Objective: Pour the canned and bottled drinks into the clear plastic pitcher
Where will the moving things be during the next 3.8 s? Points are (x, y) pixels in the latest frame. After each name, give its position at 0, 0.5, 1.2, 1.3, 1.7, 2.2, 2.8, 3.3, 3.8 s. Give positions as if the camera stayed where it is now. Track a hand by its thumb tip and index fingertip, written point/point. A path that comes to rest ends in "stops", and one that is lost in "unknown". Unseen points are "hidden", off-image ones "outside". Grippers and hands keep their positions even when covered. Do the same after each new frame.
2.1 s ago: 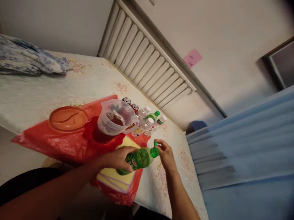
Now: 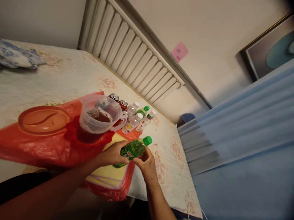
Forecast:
green tea bottle: (132, 150) (159, 139) (155, 127) (154, 126) (154, 126) (151, 128) stops
green bottle cap: (148, 141) (175, 131) (163, 121) (162, 121) stops
clear water bottle with red, white and green label: (145, 122) (145, 122) (145, 122) (145, 122) (145, 122) (145, 122) (143, 122) (147, 131) (134, 146)
white bottle cap: (153, 113) (153, 113) (153, 113) (153, 113) (153, 113) (153, 113) (157, 117) (161, 121) (150, 136)
right hand: (132, 158)/(136, 145) (157, 140)/(159, 138) (153, 127)/(156, 125) (152, 127)/(155, 125) (151, 128)/(154, 125) (170, 119)/(171, 118) (151, 114)/(150, 111) (158, 122)/(157, 118) (144, 138)/(142, 132)

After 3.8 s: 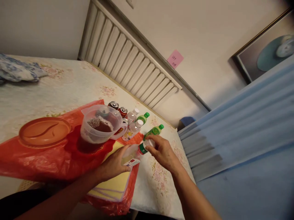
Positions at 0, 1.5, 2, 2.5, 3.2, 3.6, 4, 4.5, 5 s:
clear water bottle with red, white and green label: (136, 154) (134, 161) (134, 170) (134, 174) (133, 171) (136, 167) (133, 153) (123, 132) (115, 132)
white bottle cap: (151, 143) hidden (123, 156) stops
clear plastic pitcher: (99, 128) (99, 128) (99, 128) (99, 128) (96, 126) (130, 120) (166, 136) (163, 151) (151, 149)
left hand: (128, 167)/(131, 145) (124, 176)/(130, 154) (122, 185)/(131, 160) (119, 192)/(129, 165) (113, 197)/(126, 168) (114, 194)/(128, 164) (118, 178)/(129, 151) (110, 151)/(116, 133) (105, 145)/(106, 132)
right hand: (146, 146)/(144, 140) (146, 143)/(145, 141) (124, 151)/(125, 152) (128, 133)/(126, 129) (123, 120)/(125, 129) (158, 115)/(161, 124) (194, 128)/(202, 140) (190, 137)/(196, 149) (176, 130)/(181, 145)

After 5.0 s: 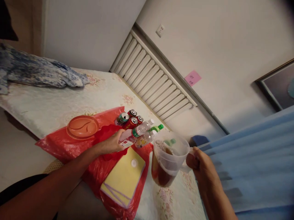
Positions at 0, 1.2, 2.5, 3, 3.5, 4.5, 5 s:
clear plastic pitcher: (168, 159) (162, 151) (164, 152) (164, 152) (164, 153) (164, 153) (161, 153)
right hand: (193, 147)/(197, 162) (179, 130)/(185, 143) (179, 130)/(185, 142) (179, 131)/(186, 142) (179, 131)/(186, 142) (178, 130)/(185, 142) (177, 133)/(183, 145)

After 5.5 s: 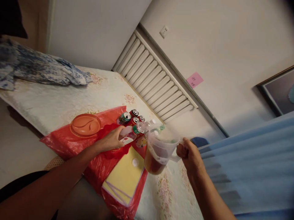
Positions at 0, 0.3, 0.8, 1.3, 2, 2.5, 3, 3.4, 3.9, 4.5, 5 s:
clear water bottle with red, white and green label: (130, 133) (120, 116) (107, 111) (109, 115) (134, 165) (153, 182) (155, 189) (157, 193) (161, 190) (168, 193) (182, 171)
white bottle cap: (135, 163) (135, 163) (135, 163) (135, 163) (148, 168) (187, 181) (196, 198) (193, 198) (172, 168) (178, 175) (192, 164)
clear plastic pitcher: (159, 153) (146, 137) (128, 127) (127, 130) stops
left hand: (124, 143)/(127, 131) (120, 126)/(113, 114) (111, 121)/(100, 110) (113, 124)/(101, 112) (129, 173)/(123, 153) (143, 191)/(142, 167) (143, 197)/(145, 172) (146, 199)/(147, 176) (151, 199)/(152, 173) (154, 201)/(156, 173) (135, 167)/(134, 164)
right hand: (183, 138)/(187, 150) (174, 132)/(175, 142) (148, 131)/(147, 139) (146, 145)/(145, 143) (145, 169)/(145, 163) (180, 182)/(178, 170) (183, 194)/(182, 185) (181, 195)/(179, 186) (173, 194)/(173, 171) (162, 201)/(163, 184) (177, 173)/(179, 166)

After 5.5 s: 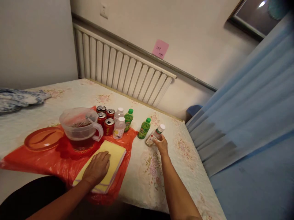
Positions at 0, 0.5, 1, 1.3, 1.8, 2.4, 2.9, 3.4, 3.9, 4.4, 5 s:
right hand: (153, 139)/(156, 134) (152, 137)/(154, 133) (149, 141)/(152, 137) (149, 142)/(151, 137) (149, 142)/(151, 138) (150, 145)/(154, 140) (151, 148)/(152, 144) (151, 123)/(150, 118) (148, 123)/(144, 120) (149, 124)/(145, 121) (156, 120)/(157, 113)

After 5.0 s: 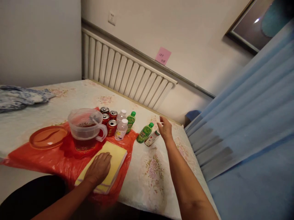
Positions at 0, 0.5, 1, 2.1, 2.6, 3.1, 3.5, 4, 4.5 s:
left hand: (108, 161)/(112, 158) (108, 161)/(112, 157) (108, 161)/(112, 158) (108, 161)/(112, 158) (107, 161)/(112, 158) (107, 162)/(111, 160) (108, 162)/(111, 161) (114, 155)/(117, 155) (112, 155)/(117, 155)
right hand: (158, 123)/(159, 116) (152, 144)/(156, 138) (150, 143)/(152, 138) (152, 147)/(153, 143) (151, 154)/(150, 151) (147, 165)/(145, 162) (142, 167)/(140, 164) (142, 166)/(140, 164) (140, 157)/(140, 155)

